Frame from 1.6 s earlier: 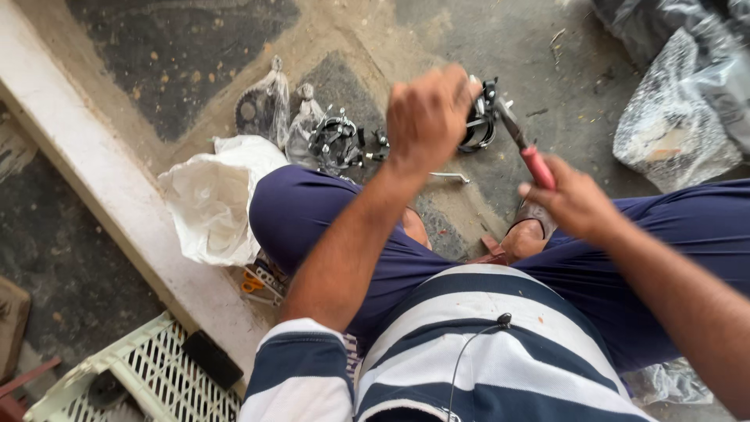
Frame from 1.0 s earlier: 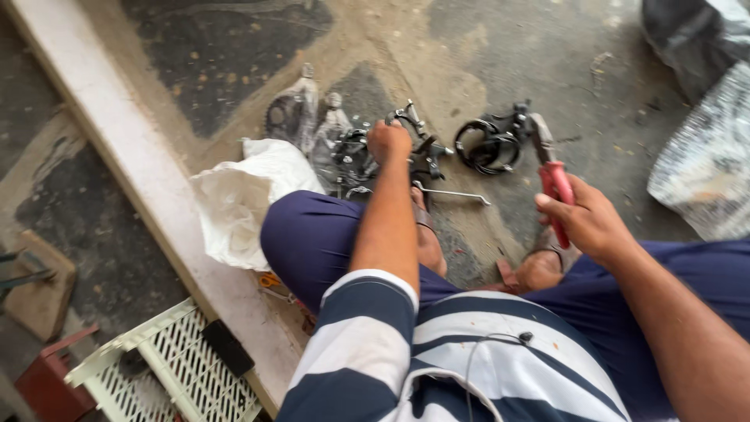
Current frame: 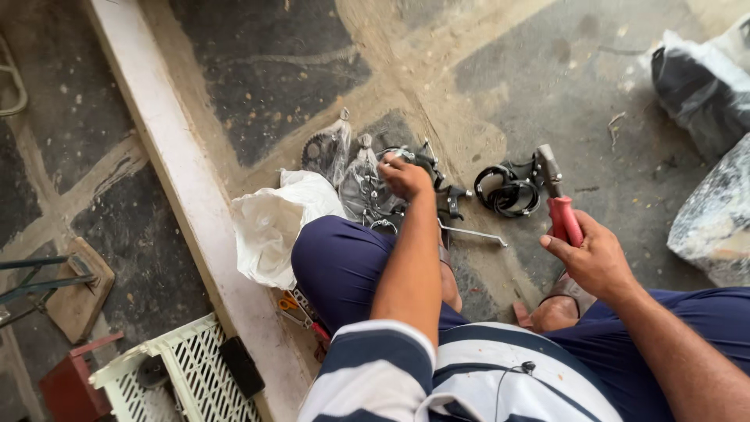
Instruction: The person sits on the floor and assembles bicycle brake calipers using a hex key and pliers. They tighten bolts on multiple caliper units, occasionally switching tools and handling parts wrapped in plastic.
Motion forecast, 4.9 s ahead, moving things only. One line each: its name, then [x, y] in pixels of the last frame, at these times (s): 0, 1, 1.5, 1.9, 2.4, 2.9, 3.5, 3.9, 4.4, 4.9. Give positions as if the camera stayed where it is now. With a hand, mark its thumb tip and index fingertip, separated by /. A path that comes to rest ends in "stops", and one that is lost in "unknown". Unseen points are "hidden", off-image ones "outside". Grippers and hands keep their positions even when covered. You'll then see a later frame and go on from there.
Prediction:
red-handled pliers: [558, 202] [585, 183] [554, 221] [545, 234] [541, 234] [537, 225] [554, 224] [551, 222] [551, 206] [567, 186]
black brake caliper: [401, 158] [532, 232] [464, 214] [460, 211] [456, 211] [464, 196] [381, 141] [388, 132] stops
black brake caliper: hidden [387, 194] [387, 194] [387, 194] [387, 194] [387, 194] [387, 194] [393, 179] [404, 148] [531, 210]
left hand: [389, 153]/[387, 156] [526, 230]/[558, 216] [454, 188]/[481, 213] [447, 182]/[470, 203] [448, 187]/[461, 217] [483, 234]/[458, 197] [391, 169]/[373, 129] [390, 187]/[372, 175] [396, 158]/[403, 143] [517, 209]/[526, 182]
right hand: [544, 239]/[555, 219] [558, 227]/[562, 199] [545, 251]/[550, 238] [537, 262]/[543, 247] [534, 266]/[545, 257] [535, 254]/[544, 248] [555, 249]/[569, 235] [552, 248]/[566, 236] [547, 238]/[553, 233] [552, 229]/[534, 215]

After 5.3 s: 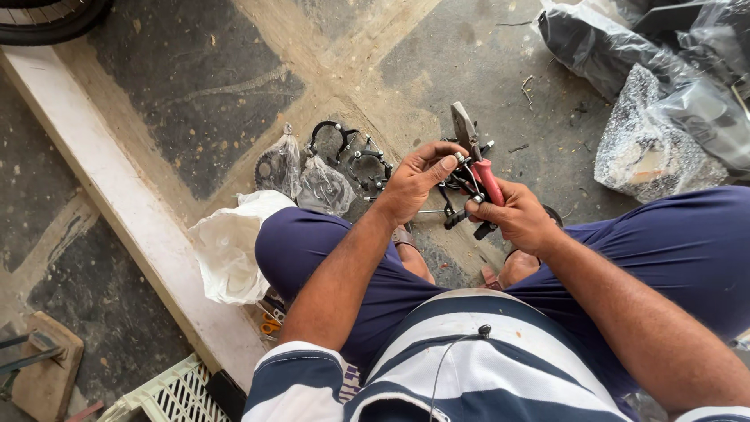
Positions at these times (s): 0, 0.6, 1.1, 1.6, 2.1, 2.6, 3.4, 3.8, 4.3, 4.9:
red-handled pliers: [479, 163] [477, 169] [473, 172] [499, 147] [493, 159] [496, 162] [496, 168] [486, 187] [475, 174] [475, 194]
black brake caliper: [462, 185] [463, 191] [460, 192] [476, 166] [410, 152] [409, 150] [432, 168] [441, 184] [448, 178] [411, 185]
left hand: [452, 160]/[464, 154] [458, 157]/[451, 165] [458, 159]/[444, 172] [445, 149]/[463, 165] [409, 135]/[405, 146] [412, 134]/[403, 150] [429, 151]/[420, 155] [434, 144]/[453, 179] [466, 224]/[462, 221] [424, 133]/[415, 152]
right hand: [470, 207]/[464, 190] [469, 214]/[469, 192] [469, 215]/[471, 198] [489, 187]/[479, 165] [489, 187]/[494, 167] [490, 188]/[500, 170] [505, 202]/[509, 191] [483, 216]/[485, 190] [483, 212]/[489, 190] [476, 224]/[475, 200]

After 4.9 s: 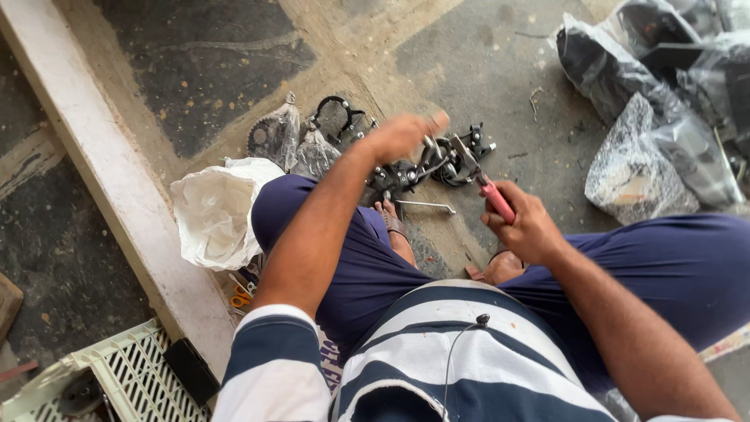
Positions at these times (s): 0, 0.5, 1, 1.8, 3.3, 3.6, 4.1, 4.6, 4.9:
black brake caliper: [336, 110] [336, 110] [336, 110] [336, 110] [336, 110] [336, 110] [336, 110] [351, 97] [331, 91]
black brake caliper: [422, 168] [452, 165] [435, 176] [413, 147] [346, 108] [350, 102] stops
left hand: [444, 116]/[427, 135] [471, 220]/[467, 208] [458, 137]/[450, 171] [412, 112]/[394, 134] [338, 106]/[339, 113] [336, 122]/[337, 124] [344, 119]/[333, 108] [345, 123]/[339, 122] [352, 130]/[342, 120]
right hand: [484, 216]/[485, 191] [489, 209]/[494, 186] [485, 218]/[484, 190] [478, 212]/[483, 175] [492, 203]/[506, 191] [499, 212]/[510, 197] stops

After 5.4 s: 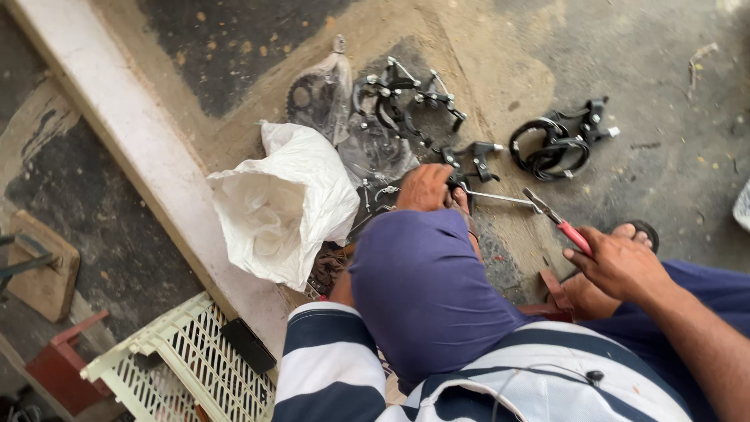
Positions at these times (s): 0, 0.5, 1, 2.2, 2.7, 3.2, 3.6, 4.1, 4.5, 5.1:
red-handled pliers: [561, 224] [538, 216] [517, 208] [704, 110] [726, 120] [726, 121] outside [669, 141] [622, 157] [606, 145]
black and silver brake caliper: [382, 193] [382, 193] hidden [597, 125] [612, 134] [609, 137] [615, 156] [580, 142] [566, 145] [556, 101]
left hand: [445, 187]/[448, 168] [425, 212]/[420, 202] [368, 211]/[349, 206] [610, 97]/[620, 96] [613, 116]/[599, 91] [612, 117]/[594, 87] [630, 141]/[643, 113] [625, 136]/[600, 102] [626, 148]/[606, 122] [584, 128]/[573, 84]
right hand: [569, 254]/[577, 233] [596, 248]/[600, 239] [523, 236]/[536, 223] [644, 163]/[649, 128] [652, 169]/[664, 134] [651, 172]/[662, 136] [670, 197]/[674, 162] [631, 180]/[649, 168] [604, 190]/[613, 185] [600, 186]/[606, 155]

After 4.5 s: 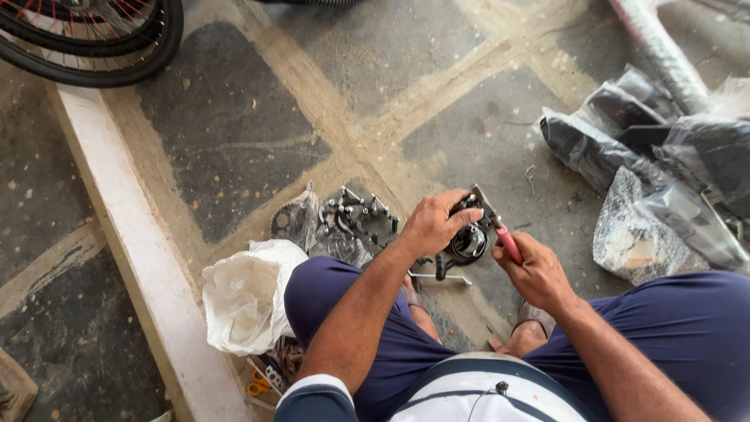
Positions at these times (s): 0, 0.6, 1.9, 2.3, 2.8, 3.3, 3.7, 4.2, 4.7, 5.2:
red-handled pliers: [499, 229] [490, 224] [503, 237] [503, 220] [503, 219] [488, 252] [501, 217] [496, 236] [493, 245] [485, 244]
black and silver brake caliper: [461, 225] [454, 203] [452, 239] [439, 197] [461, 198] [440, 257] [461, 195] [429, 232] [437, 230] [432, 222]
left hand: [479, 212]/[471, 202] [465, 211]/[452, 187] [464, 209]/[474, 217] [454, 182]/[429, 179] [484, 213]/[472, 211] [468, 208]/[472, 248] [459, 198]/[451, 196] [456, 198]/[454, 212] [457, 200]/[441, 217] [450, 196]/[419, 195]
right hand: [496, 252]/[503, 250] [496, 253]/[493, 231] [512, 262]/[500, 233] [514, 248]/[510, 223] [513, 249]/[513, 222] [501, 270]/[486, 242] [503, 248]/[509, 227] [508, 264]/[500, 235] [504, 270]/[492, 245] [491, 270]/[490, 243]

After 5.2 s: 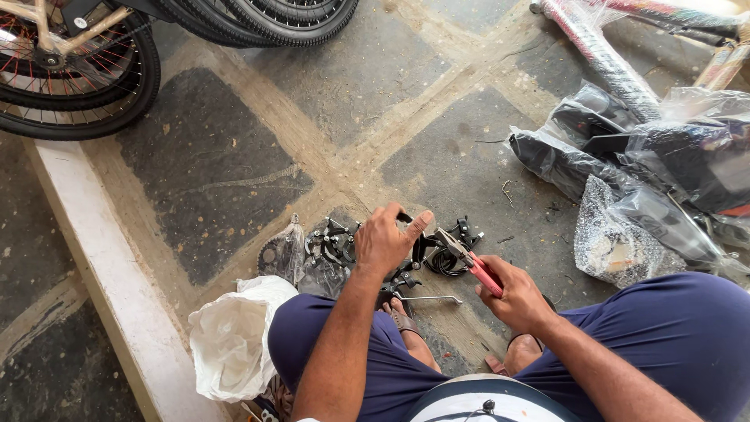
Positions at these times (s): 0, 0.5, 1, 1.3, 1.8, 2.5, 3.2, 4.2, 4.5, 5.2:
red-handled pliers: [471, 263] [474, 270] [473, 266] [469, 253] [505, 227] [505, 227] [486, 240] [496, 238] [472, 313] [456, 303]
black and silver brake caliper: [418, 244] [421, 250] [422, 251] [414, 238] [469, 247] [449, 231] [448, 226] [449, 226] [439, 218] [430, 212]
left hand: [431, 219]/[403, 219] [434, 225]/[408, 228] [437, 227]/[413, 235] [424, 212]/[392, 215] [469, 241]/[457, 246] [451, 259]/[470, 236] [422, 221]/[451, 228] [420, 212]/[455, 225] [402, 213]/[449, 223] [396, 211]/[447, 217]
right hand: [480, 288]/[476, 260] [475, 289]/[474, 272] [473, 286]/[472, 267] [469, 282]/[470, 262] [486, 260]/[492, 229] [491, 257]/[507, 238] [483, 271]/[489, 242] [483, 268]/[492, 245] [467, 326]/[485, 331] [451, 338]/[443, 328]

